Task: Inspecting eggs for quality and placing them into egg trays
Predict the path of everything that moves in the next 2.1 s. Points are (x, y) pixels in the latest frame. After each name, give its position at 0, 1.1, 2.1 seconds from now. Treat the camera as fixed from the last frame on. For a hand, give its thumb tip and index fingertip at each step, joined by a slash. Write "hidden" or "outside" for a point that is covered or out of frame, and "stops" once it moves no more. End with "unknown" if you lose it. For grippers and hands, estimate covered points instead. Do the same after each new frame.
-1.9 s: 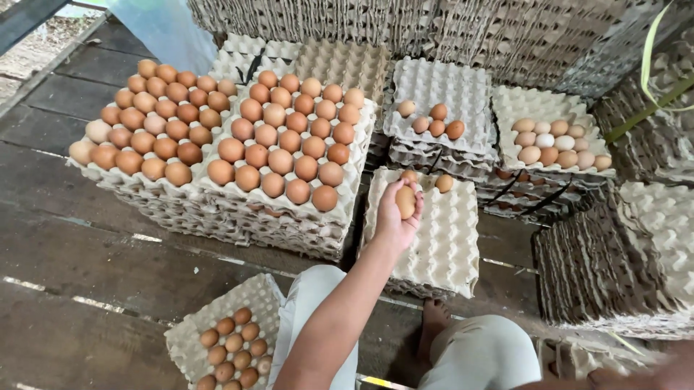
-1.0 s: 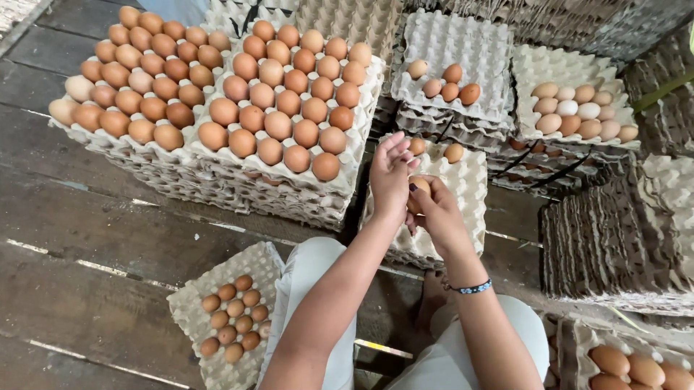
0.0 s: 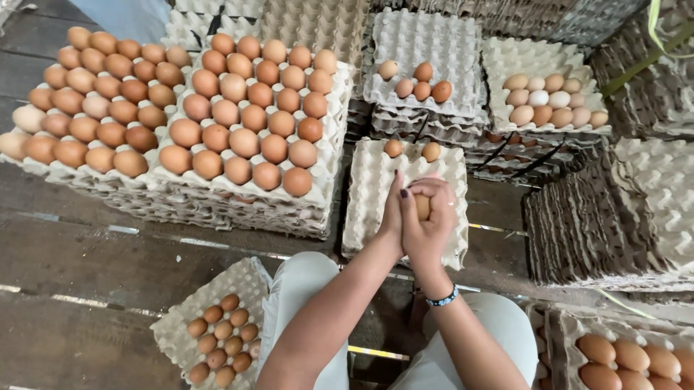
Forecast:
light brown egg: (422, 207) hidden (401, 206)
left hand: (400, 167)/(430, 171) (409, 179)/(419, 188) (376, 171)/(390, 188)
right hand: (407, 187)/(410, 191) (419, 189)/(411, 178) (402, 217)/(416, 197)

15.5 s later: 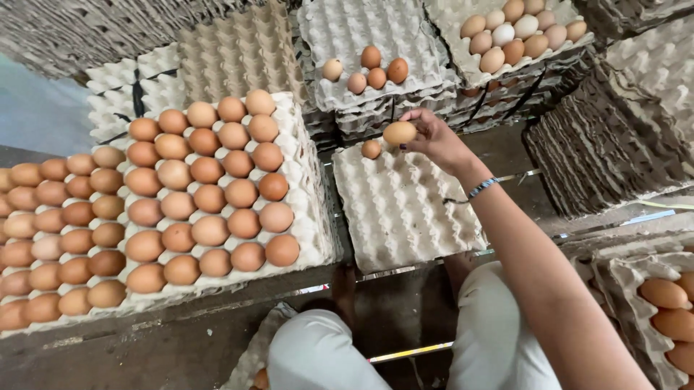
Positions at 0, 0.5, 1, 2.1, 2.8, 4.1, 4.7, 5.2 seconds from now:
light brown egg: (399, 133) (410, 216) (393, 219) (388, 221) (386, 202) (358, 224) (366, 227) (375, 229)
left hand: outside (390, 211)/(396, 196) (385, 200)/(397, 203) (380, 207)/(388, 207) (376, 193)/(375, 190) (360, 209)/(363, 217) (350, 202)/(363, 218) (358, 201)/(375, 220)
right hand: (400, 147)/(402, 117) (415, 238)/(417, 191) (402, 240)/(406, 203) (382, 241)/(390, 199) (407, 224)/(429, 180) (370, 240)/(360, 200) (373, 243)/(365, 200) (387, 245)/(376, 205)

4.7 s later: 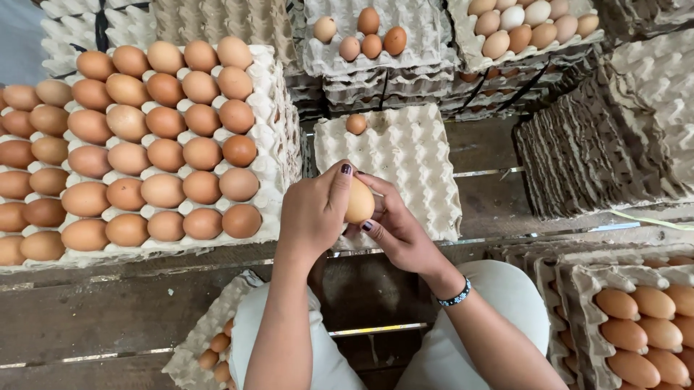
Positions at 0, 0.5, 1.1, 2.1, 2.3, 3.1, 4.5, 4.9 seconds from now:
light brown egg: (357, 202) (367, 205) (368, 205) (370, 205) (371, 207) (371, 206) (374, 208) (375, 201)
left hand: (344, 172)/(354, 192) (352, 171)/(367, 194) (354, 176)/(369, 194) (355, 177)/(370, 191) (357, 180)/(371, 193) (354, 177)/(371, 194) (352, 188)/(380, 188) (343, 174)/(386, 183)
right hand: (363, 219)/(359, 172) (378, 223)/(370, 179) (379, 224)/(371, 180) (381, 223)/(375, 184) (381, 222)/(375, 184) (379, 222)/(373, 183) (392, 225)/(385, 192) (431, 186)/(410, 187)

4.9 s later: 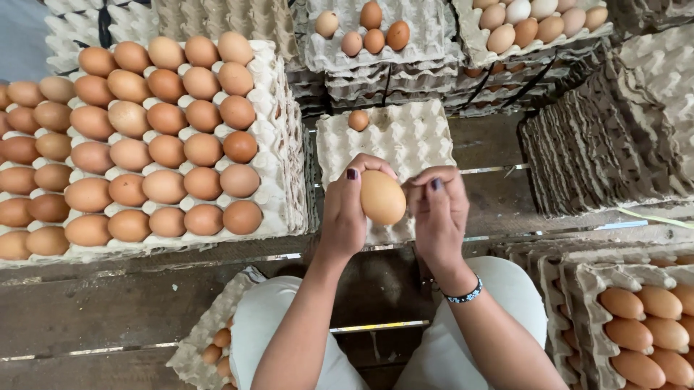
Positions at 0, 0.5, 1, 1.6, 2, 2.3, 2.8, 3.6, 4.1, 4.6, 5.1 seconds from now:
light brown egg: (382, 197) (364, 189) (371, 197) (392, 194) (406, 191) (407, 166) (382, 193) (361, 201) (362, 205) (395, 190) (400, 208)
left hand: (350, 170)/(393, 179) (376, 172)/(371, 164) (298, 159)/(331, 195) (370, 164)/(408, 160) (318, 157)/(325, 144) (305, 148)/(321, 160) (364, 163)/(401, 178) (344, 162)/(380, 190) (347, 161)/(386, 195) (417, 187)/(416, 175) (359, 155)/(392, 200)
right hand: (439, 182)/(417, 184) (400, 190)/(397, 150) (366, 202)/(373, 165) (393, 189)/(375, 195) (425, 164)/(393, 177) (436, 157)/(404, 150) (375, 211)/(387, 182) (380, 216)/(366, 189) (386, 219)/(367, 174) (421, 180)/(386, 178) (387, 201)/(386, 198)

